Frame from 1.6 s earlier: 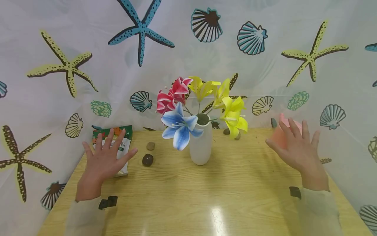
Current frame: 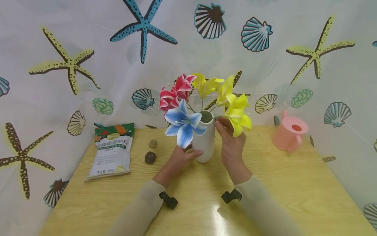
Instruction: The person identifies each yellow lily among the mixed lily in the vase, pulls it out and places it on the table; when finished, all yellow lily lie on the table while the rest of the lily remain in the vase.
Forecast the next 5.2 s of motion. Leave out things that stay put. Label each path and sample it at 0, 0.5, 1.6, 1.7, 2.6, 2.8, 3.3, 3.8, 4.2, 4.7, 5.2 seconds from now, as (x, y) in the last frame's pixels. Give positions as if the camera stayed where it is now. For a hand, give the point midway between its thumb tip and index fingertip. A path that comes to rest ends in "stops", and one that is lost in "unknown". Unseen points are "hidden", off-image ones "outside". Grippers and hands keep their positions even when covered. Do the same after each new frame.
yellow lily: (237, 115) (237, 115) (239, 111) (239, 110) (251, 96) (252, 92) (261, 92) (273, 90) (273, 103) (262, 118) (253, 135)
right hand: (213, 119) (211, 115) (215, 112) (216, 112) (222, 105) (224, 104) (234, 107) (249, 110) (254, 119) (251, 132) (245, 148)

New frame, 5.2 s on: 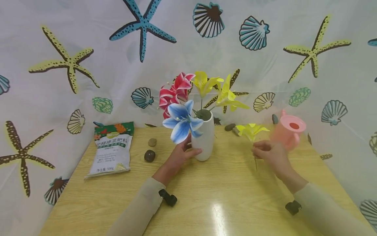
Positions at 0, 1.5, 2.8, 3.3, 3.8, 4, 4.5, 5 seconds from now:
yellow lily: (252, 133) (237, 145) (235, 147) (227, 147) stops
right hand: (243, 146) (233, 156) (234, 155) (230, 138) (218, 120) (213, 115) (206, 110) (205, 109)

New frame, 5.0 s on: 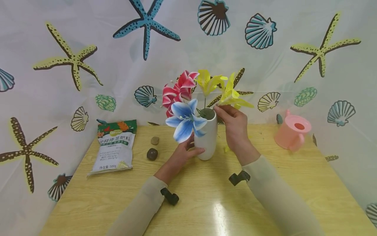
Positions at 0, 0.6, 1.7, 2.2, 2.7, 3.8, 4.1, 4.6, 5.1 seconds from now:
yellow lily: (230, 96) (233, 95) (248, 81) (258, 86) (264, 96) (268, 136) (266, 143) (258, 147) (255, 148)
right hand: (209, 108) (210, 106) (225, 98) (237, 103) (248, 113) (258, 149) (257, 154) (250, 157) (248, 159)

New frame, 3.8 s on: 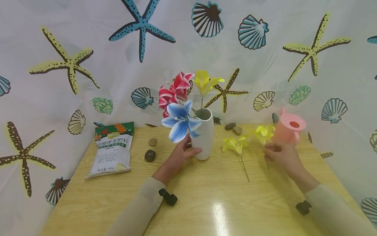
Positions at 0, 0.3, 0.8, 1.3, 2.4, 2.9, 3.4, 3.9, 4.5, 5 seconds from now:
yellow lily: (264, 135) (262, 141) (254, 145) (252, 146) (247, 145) stops
right hand: (254, 148) (253, 153) (247, 156) (245, 158) (237, 136) (223, 126) (211, 112) (200, 105) (197, 103) (195, 103)

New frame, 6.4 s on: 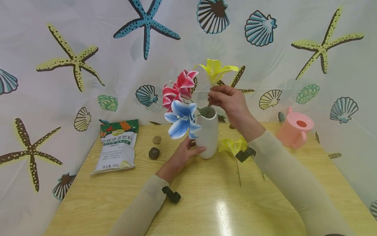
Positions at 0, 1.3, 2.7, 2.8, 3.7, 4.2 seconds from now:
yellow lily: (215, 72) (258, 57) (287, 127) (288, 131) (281, 144) (279, 145)
right hand: (204, 93) (237, 83) (275, 140) (276, 144) (273, 155) (271, 155)

